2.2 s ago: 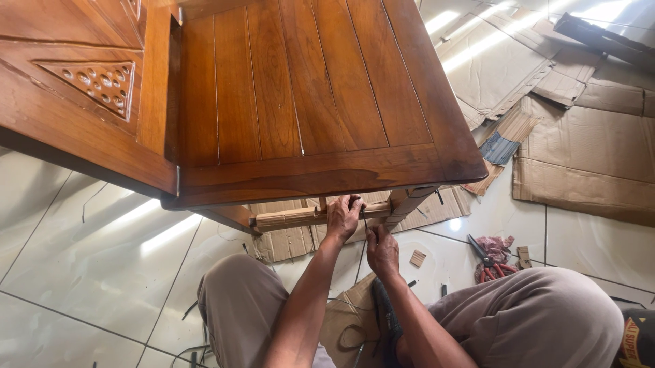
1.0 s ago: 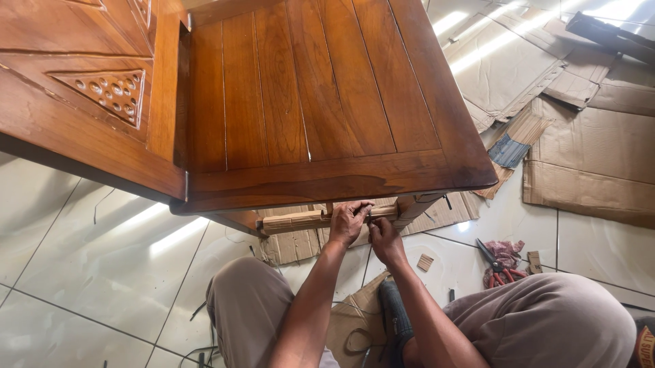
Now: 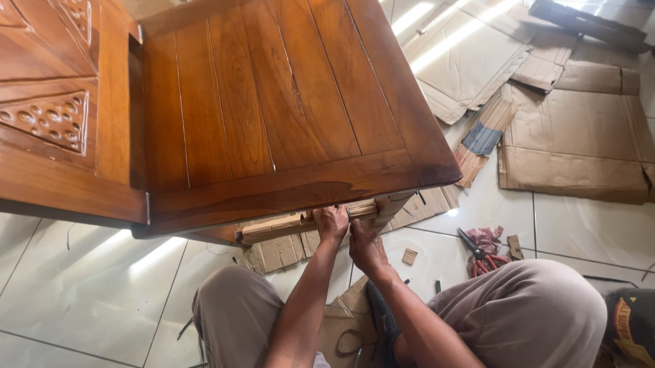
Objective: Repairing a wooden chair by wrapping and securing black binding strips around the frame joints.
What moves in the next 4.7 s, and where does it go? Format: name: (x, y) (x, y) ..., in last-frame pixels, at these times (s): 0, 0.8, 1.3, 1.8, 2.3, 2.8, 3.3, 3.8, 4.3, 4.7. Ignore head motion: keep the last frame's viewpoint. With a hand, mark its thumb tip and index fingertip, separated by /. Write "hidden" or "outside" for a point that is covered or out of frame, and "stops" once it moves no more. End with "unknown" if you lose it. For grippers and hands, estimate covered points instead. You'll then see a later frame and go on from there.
left hand: (342, 204)/(343, 213) (344, 203)/(349, 206) (353, 210)/(357, 210) (346, 207)/(350, 208) (348, 204)/(352, 203) (349, 215)/(350, 208) (349, 214)/(347, 202) (348, 214)/(335, 202) (351, 213)/(340, 200) (352, 212)/(346, 202)
right hand: (353, 235)/(352, 234) (355, 233)/(348, 229) (359, 233)/(350, 230) (356, 236)/(348, 235) (354, 237)/(347, 235) (354, 236)/(346, 234) (348, 230)/(353, 221) (350, 227)/(353, 213) (349, 224)/(351, 213) (353, 220)/(353, 215)

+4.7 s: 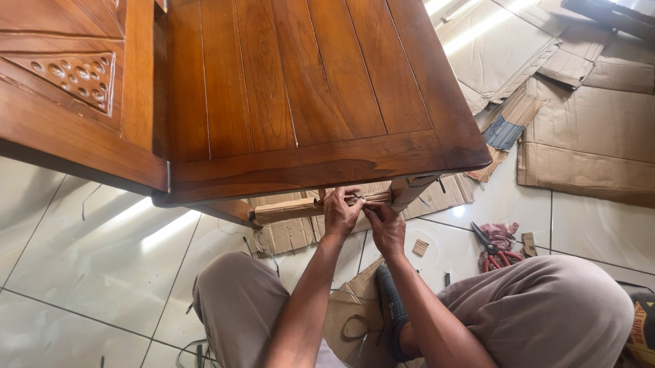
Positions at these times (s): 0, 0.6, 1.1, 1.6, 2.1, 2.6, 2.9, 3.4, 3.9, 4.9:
left hand: (363, 203)/(358, 192) (364, 201)/(355, 198) (362, 204)/(365, 201) stops
right hand: (365, 210)/(365, 205) (363, 213)/(362, 207) (364, 211)/(360, 212) (362, 212)/(359, 213) (362, 213)/(360, 215) (363, 216)/(362, 219) (361, 216)/(361, 218) (368, 208)/(362, 204) (367, 203)/(373, 200) (366, 207)/(366, 205)

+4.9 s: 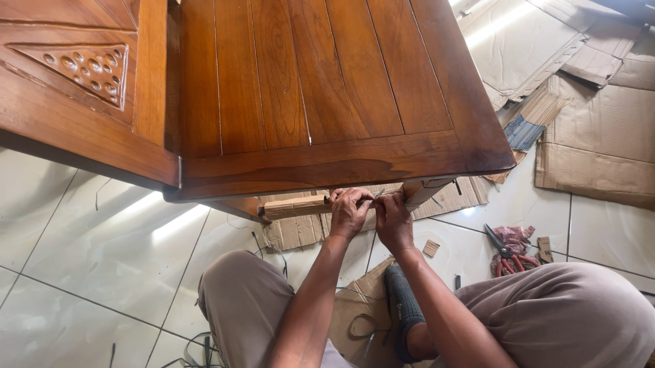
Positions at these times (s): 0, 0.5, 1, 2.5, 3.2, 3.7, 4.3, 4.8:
left hand: (372, 201)/(374, 200) (373, 203)/(373, 202) (372, 201)/(373, 200) (369, 193)/(370, 193) (335, 196)/(339, 189) (291, 246)/(295, 241) (275, 306)/(275, 305) (244, 323)/(246, 318)
right hand: (376, 204)/(375, 202) (374, 201)/(376, 203) (373, 199)/(375, 201) (376, 218)/(378, 219) (365, 242)/(366, 242) (339, 264)/(340, 262) (300, 297)/(303, 293) (281, 309)/(280, 299)

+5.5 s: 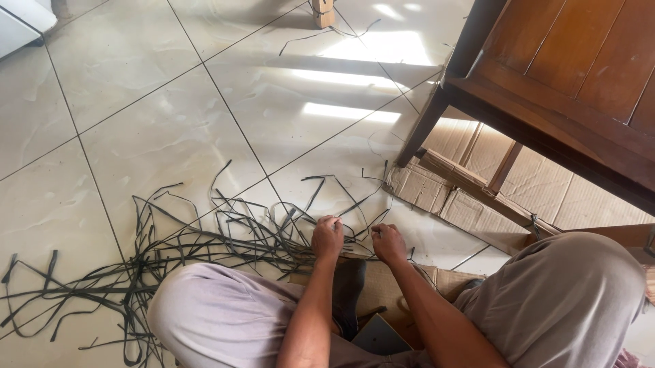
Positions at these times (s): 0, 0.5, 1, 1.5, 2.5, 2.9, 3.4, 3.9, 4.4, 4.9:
black binding strip: (355, 205) (351, 200) (349, 195) (364, 211) (432, 217) (446, 228) (442, 219) (442, 216) (432, 208) (430, 203)
left hand: (337, 221)/(339, 219) (332, 220)/(330, 215) (332, 204)/(327, 202) (375, 239)/(373, 239) (433, 219)/(432, 218) (450, 183)/(465, 164) (440, 179)/(452, 170) (439, 179)/(452, 168) (448, 181)/(447, 166) (455, 179)/(453, 170)
right hand: (373, 234)/(372, 230) (373, 234)/(371, 232) (372, 227)/(370, 226) (370, 214)/(369, 215) (425, 227)/(422, 229) (446, 229)/(442, 233) (441, 218)/(437, 222) (454, 194)/(452, 194) (449, 188)/(453, 187) (445, 189)/(449, 188)

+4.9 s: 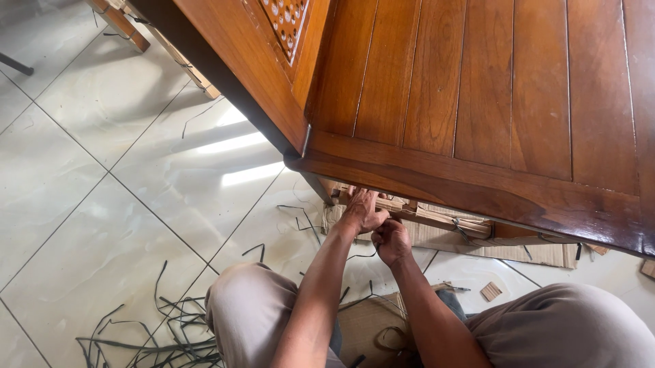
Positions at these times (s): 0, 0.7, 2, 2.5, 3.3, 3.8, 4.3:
black binding strip: (376, 240) (375, 240) (358, 219) (358, 208) (362, 196) (364, 197) (363, 204)
left hand: (387, 211)/(383, 200) (391, 200)/(384, 197) (364, 196)/(362, 199) (363, 199)/(362, 200) (364, 191)/(363, 194) (365, 195)/(367, 192) (374, 203)/(374, 200)
right hand: (382, 222)/(387, 219) (382, 219)/(386, 220) (354, 240)/(352, 242) (371, 216)/(368, 215) (368, 203)/(369, 190) (365, 211)/(372, 203) (362, 209)/(362, 208)

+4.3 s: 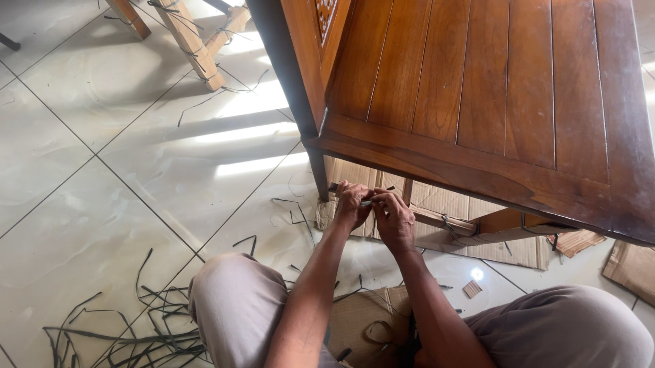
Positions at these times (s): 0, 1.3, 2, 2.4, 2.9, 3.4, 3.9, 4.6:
black binding strip: (370, 198) (367, 202) (353, 202) (359, 207) (360, 198) (358, 201) (359, 203) (363, 201)
left hand: (379, 200)/(379, 196) (356, 181)/(365, 186) (347, 201)/(345, 187) (358, 199)/(357, 201) (359, 178)/(361, 178) (360, 170)/(356, 175) (353, 177)/(349, 178) (357, 173)/(358, 169)
right hand: (371, 202)/(371, 200) (378, 198)/(376, 203) (368, 198)/(367, 199) (366, 199)/(364, 201) (363, 201)/(361, 201) (362, 216)/(358, 216) (367, 217)/(367, 220) (366, 220)/(364, 223)

